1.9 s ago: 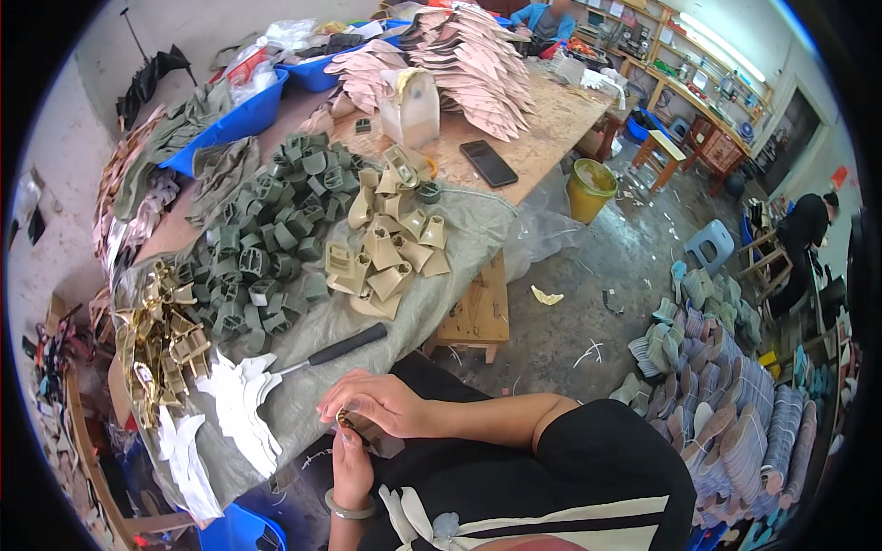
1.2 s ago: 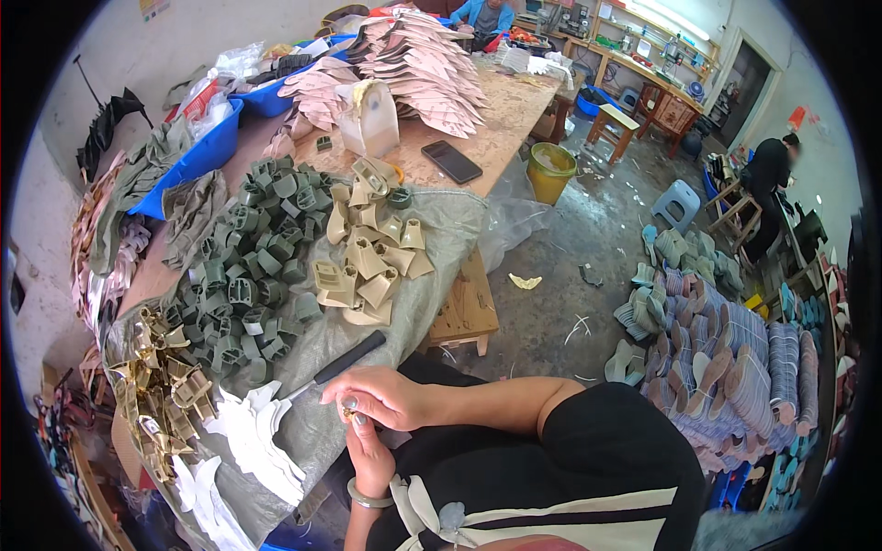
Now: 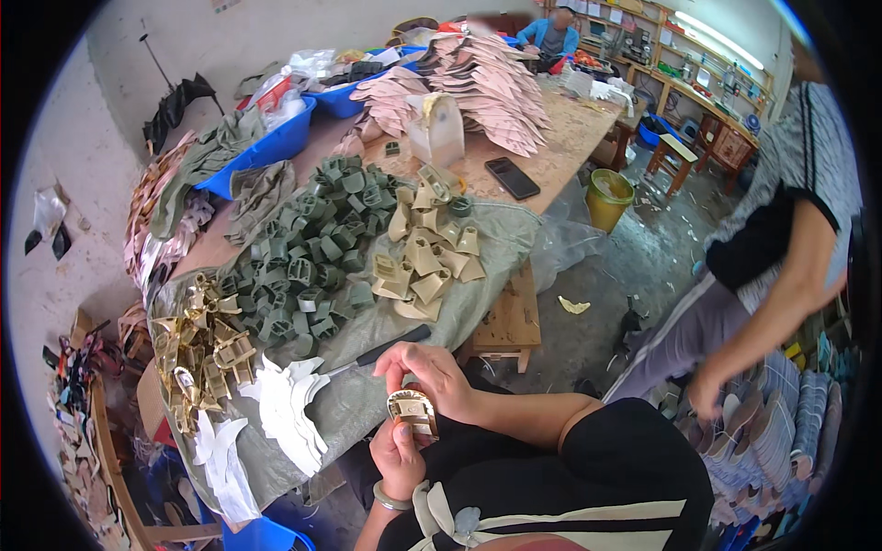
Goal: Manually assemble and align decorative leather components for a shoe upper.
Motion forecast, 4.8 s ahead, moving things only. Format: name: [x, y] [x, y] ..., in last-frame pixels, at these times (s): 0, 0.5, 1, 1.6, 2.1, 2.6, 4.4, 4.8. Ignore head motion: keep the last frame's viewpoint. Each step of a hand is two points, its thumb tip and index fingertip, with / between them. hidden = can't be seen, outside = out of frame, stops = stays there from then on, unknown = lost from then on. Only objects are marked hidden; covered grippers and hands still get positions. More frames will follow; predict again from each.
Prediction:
gold-covered shoe heel: [413, 416] [419, 406] [419, 411] [420, 413] [419, 415] [419, 417] [409, 424] [371, 443]
left hand: [402, 423]/[421, 425] [413, 421]/[430, 427] [417, 425]/[431, 431] [420, 426]/[432, 433] [419, 426]/[432, 433] [419, 425]/[434, 436] [404, 437]/[426, 443] [363, 447]/[389, 466]
right hand: [411, 348]/[381, 375] [398, 347]/[385, 367] [394, 350]/[382, 366] [395, 355]/[384, 371] [393, 356]/[382, 373] [393, 357]/[382, 376] [377, 365]/[367, 390] [333, 414]/[325, 411]

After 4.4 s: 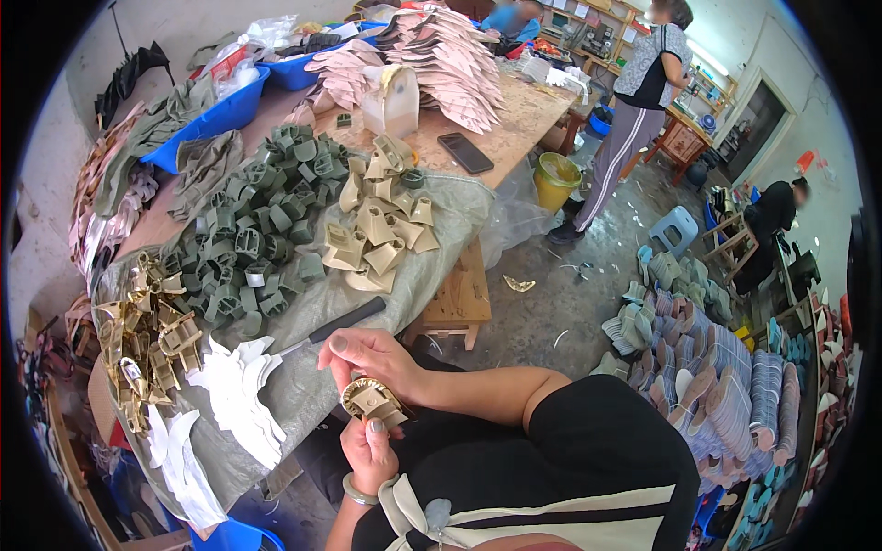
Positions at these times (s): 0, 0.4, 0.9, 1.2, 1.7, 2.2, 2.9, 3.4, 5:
gold-covered shoe heel: [373, 402] [335, 427] [372, 425] [388, 426] [390, 419] [384, 422] [333, 395] [325, 399] [280, 375]
left hand: [368, 418]/[391, 423] [326, 432]/[354, 451] [355, 432]/[371, 449] [360, 421]/[389, 436] [374, 422]/[395, 405] [400, 426]/[393, 409] [314, 392]/[334, 374] [318, 406]/[326, 387] [277, 406]/[273, 403]
right hand: [337, 339]/[327, 368] [293, 397]/[283, 394] [331, 399]/[341, 440] [352, 413]/[344, 419] [337, 420]/[323, 410] [325, 405]/[312, 398] [295, 340]/[295, 374] [322, 358]/[312, 371] [329, 361]/[315, 348]

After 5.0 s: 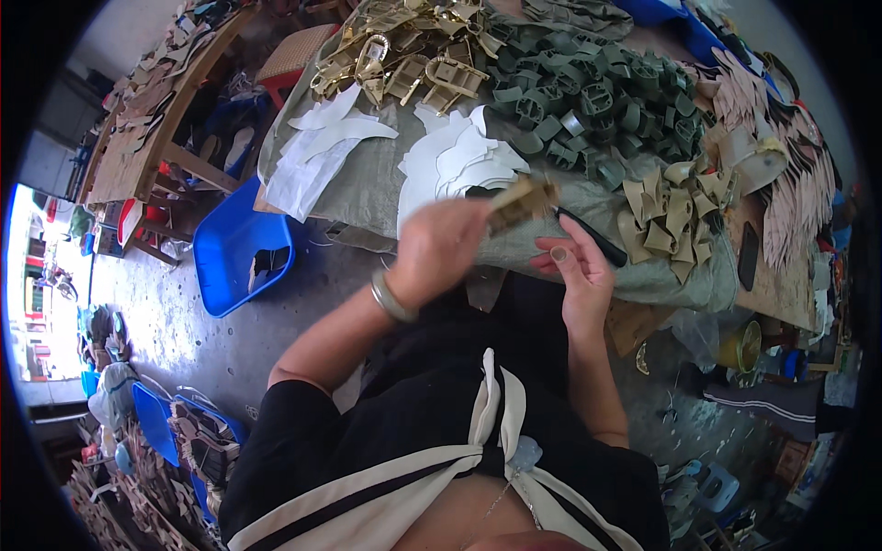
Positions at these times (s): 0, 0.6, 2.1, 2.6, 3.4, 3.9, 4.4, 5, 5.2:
white curved leather heel cover: hidden hidden [435, 119] [431, 267] [399, 227] [423, 220] [477, 223] [503, 221] [500, 223]
translucent backing film: hidden hidden hidden hidden [474, 162] [504, 231] [532, 224] [524, 300] [524, 310]
left hand: [485, 216]/[485, 210] [447, 9]/[446, 6] [417, 143]/[412, 127] [419, 274]/[427, 251] [381, 229]/[402, 213] [407, 217]/[434, 201] [460, 205]/[484, 194] [512, 198]/[521, 205] [510, 195]/[520, 201]
right hand: [560, 245]/[559, 223] [569, 284]/[560, 272] [520, 230]/[515, 222] [496, 246]/[492, 221] [508, 162]/[499, 145] [564, 231]/[552, 225] [563, 247]/[553, 236] [513, 272]/[505, 275] [503, 293]/[499, 300]

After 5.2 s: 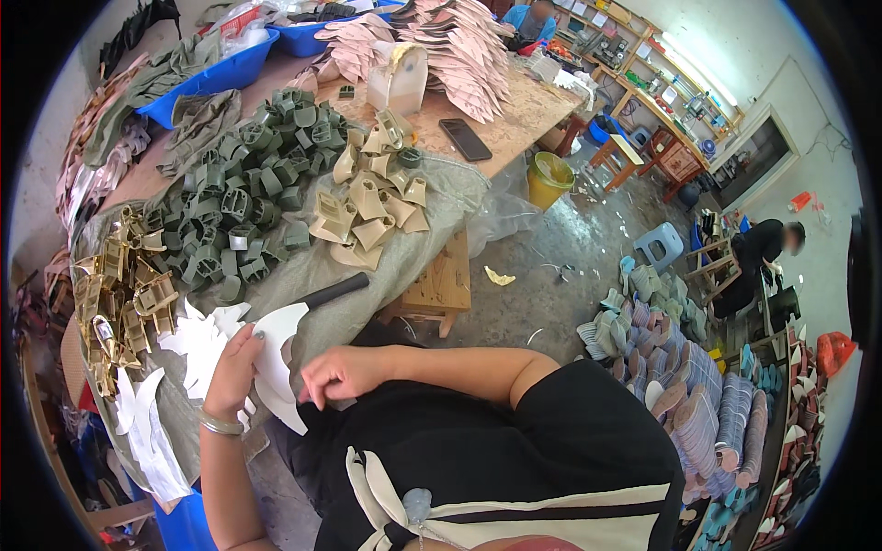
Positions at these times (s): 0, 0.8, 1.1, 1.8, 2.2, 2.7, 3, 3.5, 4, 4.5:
white curved leather heel cover: [274, 361] [261, 358] [261, 358] [254, 367] [264, 387] [299, 375] [320, 356] [281, 371] [287, 366] [319, 361]
second white curved leather heel cover: hidden hidden hidden [228, 320] [233, 326] [236, 344] [213, 340] hidden hidden hidden
translucent backing film: [338, 401] hidden hidden [497, 304] [497, 304] hidden hidden hidden hidden hidden
left hand: [256, 338]/[268, 331] [231, 336]/[248, 318] [230, 336]/[247, 319] [204, 341]/[222, 331] [215, 347]/[233, 335] [210, 358]/[228, 338] [205, 367]/[196, 353] [356, 398]/[298, 322] [264, 377]/[273, 342] [318, 363]/[315, 337]
right hand: [326, 398]/[329, 407] [463, 323]/[459, 318] [379, 345]/[374, 338] [286, 394]/[269, 353] [293, 374]/[269, 359] [313, 359]/[295, 352] [338, 354]/[319, 347] [300, 350]/[286, 327] [339, 326]/[329, 317] [387, 224]/[381, 208]

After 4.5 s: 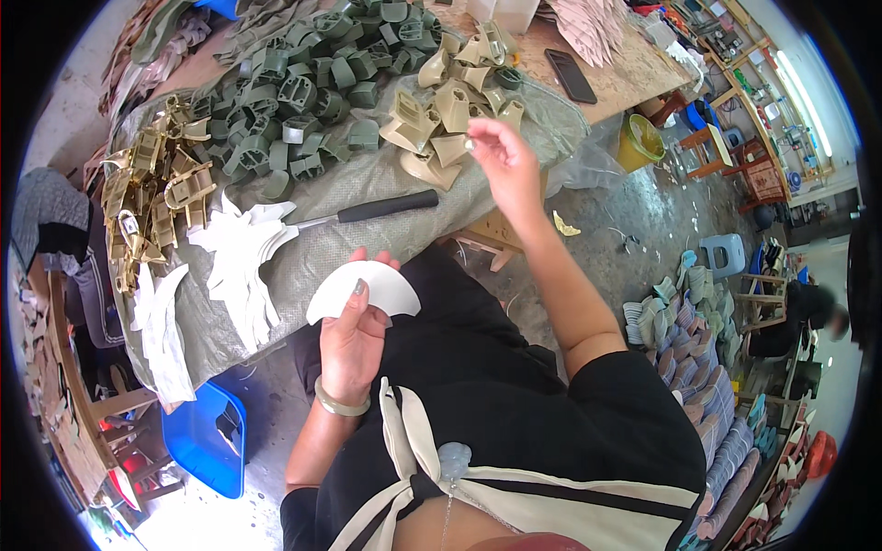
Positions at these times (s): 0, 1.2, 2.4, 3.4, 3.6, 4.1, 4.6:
white curved leather heel cover: [361, 282] [350, 271] [305, 237] [297, 253] [293, 262] stops
beige plastic shoe heel: hidden [394, 63] [380, 238] [339, 216] [326, 231] [323, 241] [323, 243]
left hand: [360, 286]/[363, 253] [322, 286]/[339, 248] [266, 265]/[287, 225] [288, 255]/[312, 224] [292, 262]/[313, 232] [288, 262]/[313, 230] unknown
right hand: [473, 144]/[471, 124] [399, 70]/[390, 50] [399, 253]/[385, 210] [360, 234]/[362, 191] [343, 246]/[339, 209] [339, 250]/[334, 222] [337, 248]/[330, 225]

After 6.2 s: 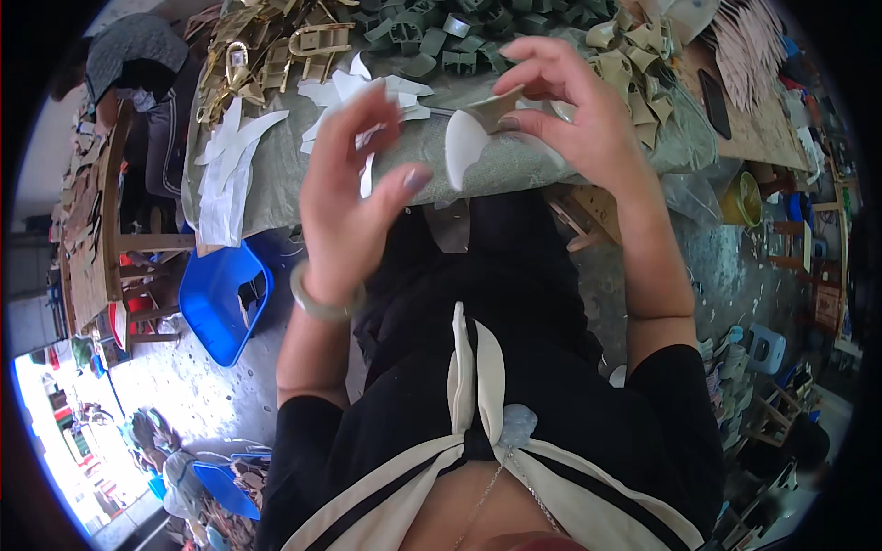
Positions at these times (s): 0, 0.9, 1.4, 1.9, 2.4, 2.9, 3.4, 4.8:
white curved leather heel cover: [467, 138] [528, 149] [529, 155] [533, 133] [535, 142] [533, 166] [546, 206] [485, 252]
beige plastic shoe heel: [496, 109] [470, 112] [480, 113] [477, 124] [487, 137] [505, 171] [510, 203] [486, 231]
left hand: [445, 187]/[421, 124] [448, 112]/[475, 105] [457, 112]/[482, 99] [465, 126]/[485, 107] [477, 140]/[492, 117] [504, 179]/[516, 163] [509, 209]/[523, 196] [485, 237]/[482, 232]
right hand: [514, 112]/[505, 60] [514, 139]/[518, 113] [509, 159]/[523, 127] [526, 133]/[524, 108] [527, 144]/[525, 120] [524, 148]/[536, 130] [526, 174]/[530, 151] [489, 255]/[497, 227]

